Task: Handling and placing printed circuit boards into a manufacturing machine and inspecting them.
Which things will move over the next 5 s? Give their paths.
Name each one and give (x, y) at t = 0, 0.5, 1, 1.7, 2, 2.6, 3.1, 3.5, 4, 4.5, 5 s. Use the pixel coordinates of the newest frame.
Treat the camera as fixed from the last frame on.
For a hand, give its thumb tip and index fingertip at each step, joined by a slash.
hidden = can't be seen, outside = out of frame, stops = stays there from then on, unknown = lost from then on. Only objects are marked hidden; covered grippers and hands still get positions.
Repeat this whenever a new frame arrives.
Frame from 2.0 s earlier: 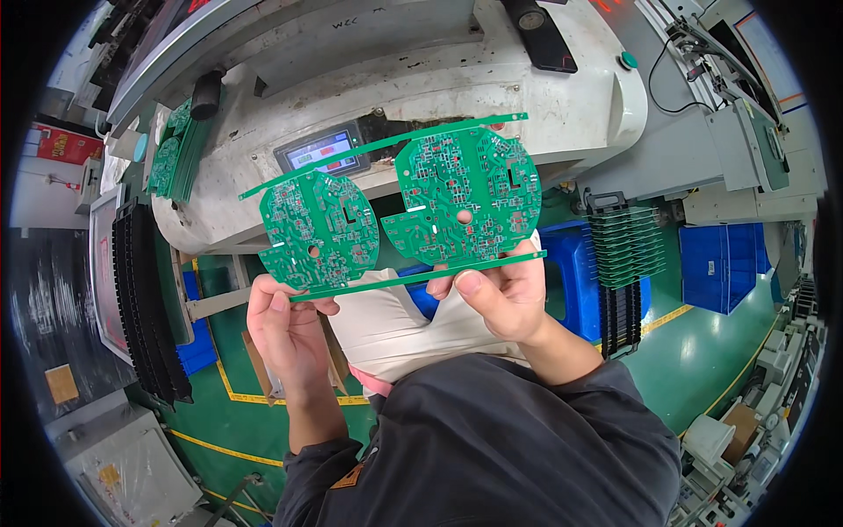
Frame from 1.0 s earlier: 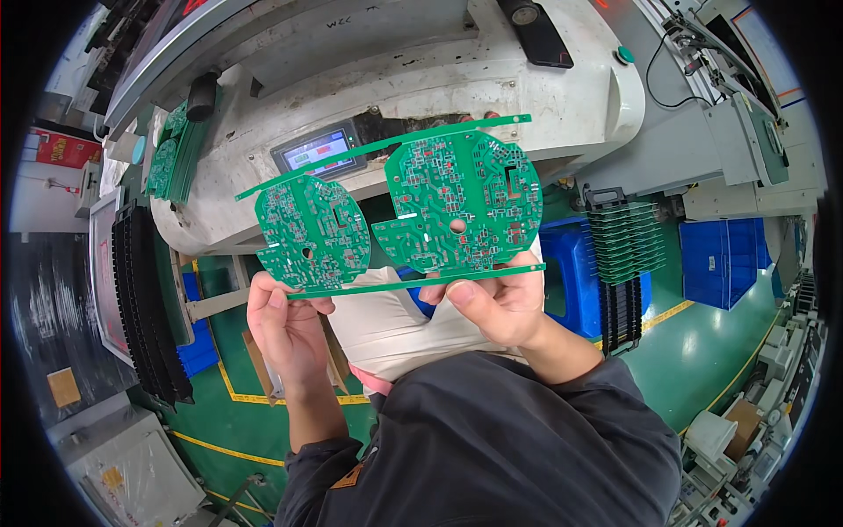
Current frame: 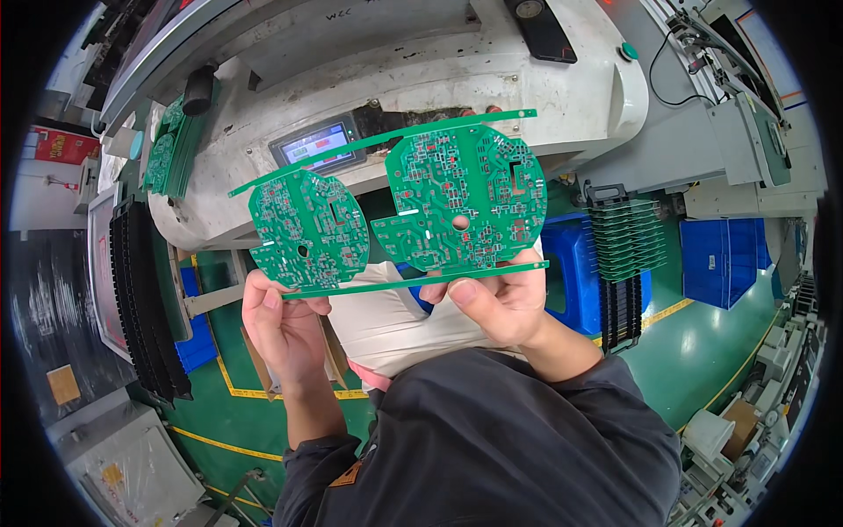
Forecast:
green twin circuit board panel: (386, 211) (388, 211) (397, 203) (581, 207) (671, 297) (628, 277) (632, 271) (637, 276) stops
green twin circuit board panel: (162, 145) (162, 145) (162, 145) (162, 145) (162, 145) (162, 145) (162, 145) (162, 145) (162, 145) (164, 144) (149, 184)
left hand: (263, 290)/(282, 285) (264, 291)/(282, 286) (277, 290)/(296, 286) (453, 273)/(469, 271) (437, 275)/(449, 274) (421, 280)/(432, 280) (437, 280)/(447, 278) (436, 278)/(445, 276) (360, 234)/(363, 219) (161, 184)/(139, 174) (155, 232)/(132, 214)
right hand: (453, 294)/(448, 222) (455, 293)/(454, 214) (460, 265)/(455, 200) (597, 235)/(592, 224) (677, 304)/(672, 304) (635, 279)/(630, 284) (636, 270)/(629, 278) (664, 280)/(655, 279) (423, 288)/(416, 274) (446, 283)/(442, 266) (424, 289)/(419, 275)

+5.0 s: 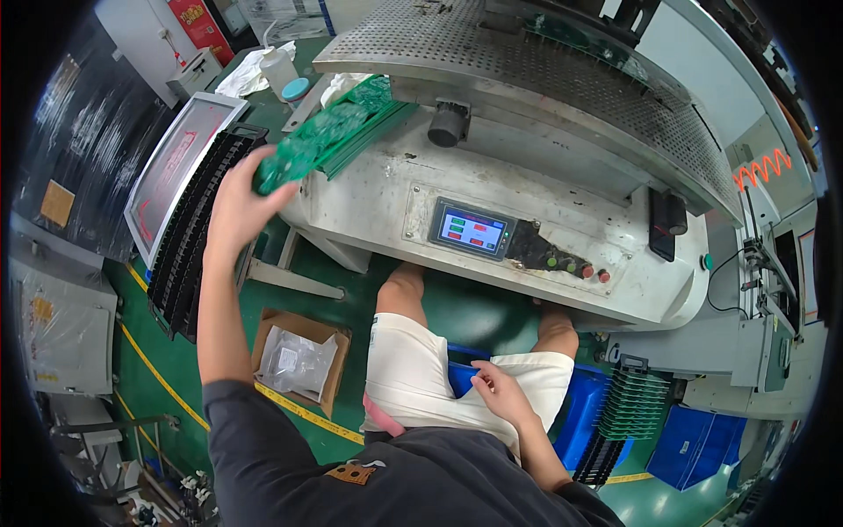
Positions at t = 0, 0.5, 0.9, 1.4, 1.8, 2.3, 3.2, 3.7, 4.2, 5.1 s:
green twin circuit board panel: (314, 144) (443, 312) (498, 311) (464, 316) (499, 367) (495, 348) (574, 113) (593, 32) (593, 37) (588, 44)
green twin circuit board panel: (589, 46) (589, 46) (589, 46) (589, 46) (587, 46) (591, 34) (594, 111) stops
left hand: (292, 192)/(275, 153) (396, 367)/(394, 318) (437, 330)/(442, 289) (404, 324)/(412, 317) (438, 361)/(449, 358) (434, 353)/(442, 350) (449, 120)/(452, 115) (530, 16)/(502, 21) (532, 23)/(503, 27) (532, 29)/(502, 28)
right hand: (477, 380)/(477, 366) (535, 311)/(497, 304) (557, 321)/(555, 312) (644, 167)/(647, 141) (601, 69)/(601, 20) (608, 75)/(602, 10) (711, 160)/(680, 121) (639, 60)/(651, 56) (631, 67)/(646, 65) (642, 74)/(642, 61)

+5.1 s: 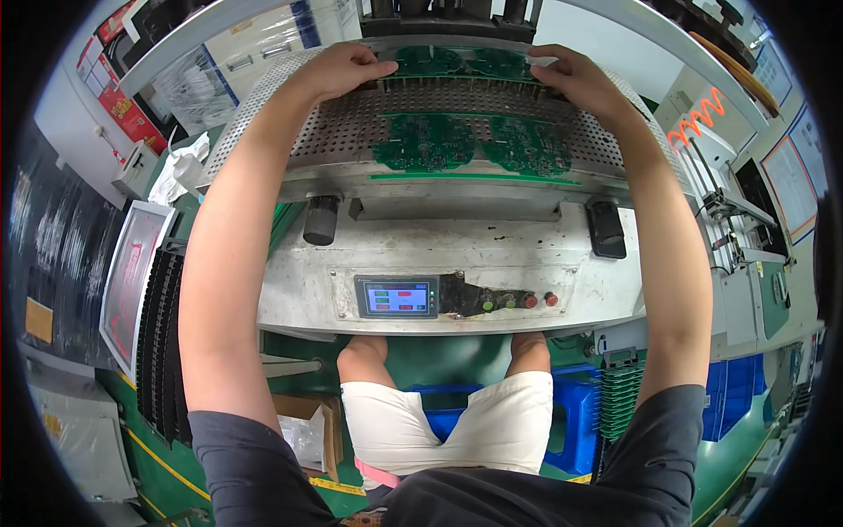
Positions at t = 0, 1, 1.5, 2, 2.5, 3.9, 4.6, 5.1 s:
green twin circuit board panel: (479, 145) (479, 145) (479, 145) (470, 143) (473, 352) (470, 391) stops
left hand: (400, 69)/(374, 76) (376, 54)/(355, 61) (370, 243)/(393, 218) (357, 173)/(375, 175) (347, 413)/(362, 391) (329, 436)/(349, 418) (333, 423)/(354, 408) (336, 429)/(356, 411)
right hand: (535, 71)/(533, 56) (557, 63)/(555, 50) (667, 248)/(675, 233) (655, 253)/(670, 237) (618, 324)/(623, 304) (581, 456)/(571, 392) (580, 451)/(563, 393) (578, 441)/(567, 385)

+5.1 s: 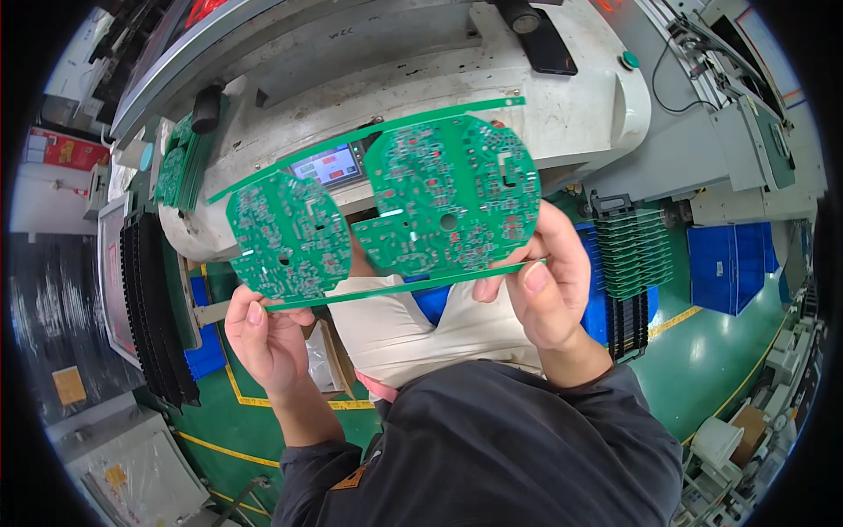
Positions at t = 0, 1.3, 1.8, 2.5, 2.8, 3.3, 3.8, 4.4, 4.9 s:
green twin circuit board panel: (367, 211) (417, 212) (429, 211) (429, 206) (437, 206) (475, 197) (538, 205) (653, 316) (637, 294)
left hand: (246, 307)/(265, 282) (269, 349)/(288, 306) (278, 345)/(297, 303) (282, 340)/(298, 301) (289, 344)/(304, 307) (340, 318)/(353, 289) (473, 294)/(488, 277) (482, 305)/(489, 299) (496, 321)/(500, 314)
right hand: (537, 271)/(505, 191) (602, 243)/(560, 176) (606, 241)/(565, 171) (604, 239)/(562, 171) (601, 233)/(562, 176) (535, 282)/(499, 214) (567, 243)/(557, 215) (661, 319)/(653, 321) (644, 295)/(636, 301)

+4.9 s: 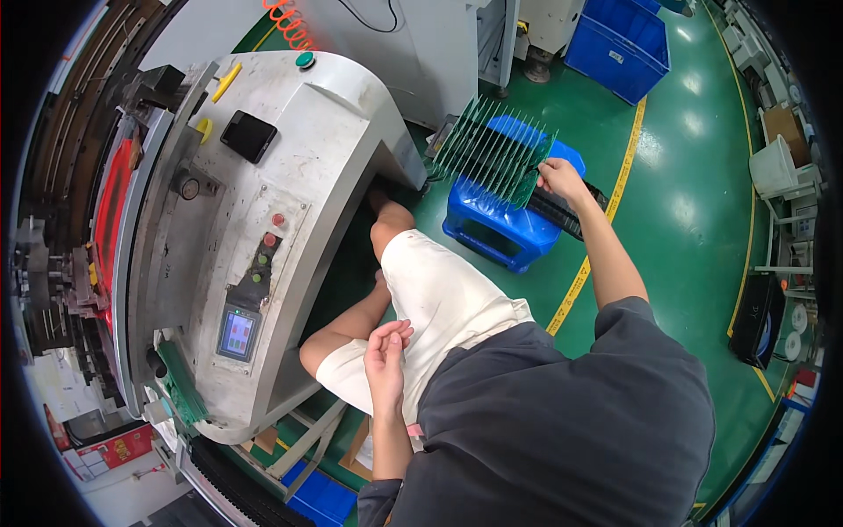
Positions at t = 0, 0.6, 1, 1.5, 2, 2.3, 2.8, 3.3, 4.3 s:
green twin circuit board panel: hidden hidden hidden hidden hidden hidden (92, 312) (92, 312) (107, 245)
green twin circuit board panel: (175, 389) (175, 389) (175, 389) (175, 389) (175, 389) (179, 389) (243, 417) (304, 347) (358, 340)
left hand: (395, 332)/(400, 322) (405, 316)/(409, 307) (390, 314)/(396, 305) (314, 343)/(308, 331) (197, 419)/(182, 421) (196, 408)/(180, 411) (275, 460)/(239, 447) (318, 397)/(297, 383) (352, 383)/(359, 376)
right hand: (541, 165)/(541, 177) (534, 164)/(535, 177) (554, 155)/(551, 156) (369, 338)/(360, 331) (375, 305)/(367, 298) (383, 313)/(375, 307) (346, 333)/(344, 330) (310, 315)/(313, 321) (125, 210)/(103, 188)

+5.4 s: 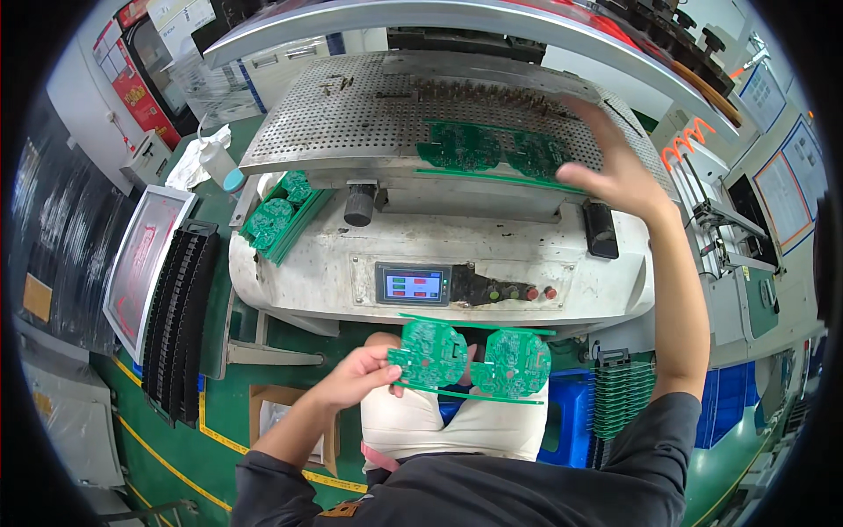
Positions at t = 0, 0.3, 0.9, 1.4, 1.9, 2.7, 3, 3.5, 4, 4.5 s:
green twin circuit board panel: (503, 152) (503, 152) (503, 152) (503, 152) (503, 152) (503, 152) (503, 152) (503, 152) (512, 199) (491, 320)
green twin circuit board panel: (472, 360) (455, 230) (483, 71) (484, 79) (484, 83) (486, 83) (489, 87) (489, 87) (489, 87) hidden
left hand: (399, 369)/(413, 366) (353, 282)/(367, 262) (422, 74)/(399, 80) (425, 80)/(403, 84) (429, 83)/(404, 89) (429, 84)/(404, 89) (389, 140)/(376, 114) (410, 166)/(430, 168) (396, 215)/(411, 220) (388, 362)/(408, 352)
right hand: (566, 174)/(572, 109) (599, 220)/(579, 175) (536, 88)/(550, 78) (532, 87)/(548, 73) (543, 91)/(542, 72) (543, 93)/(539, 74) (658, 154)/(659, 135) (647, 258)/(663, 245) (646, 261)/(663, 248) (588, 326)/(595, 311)

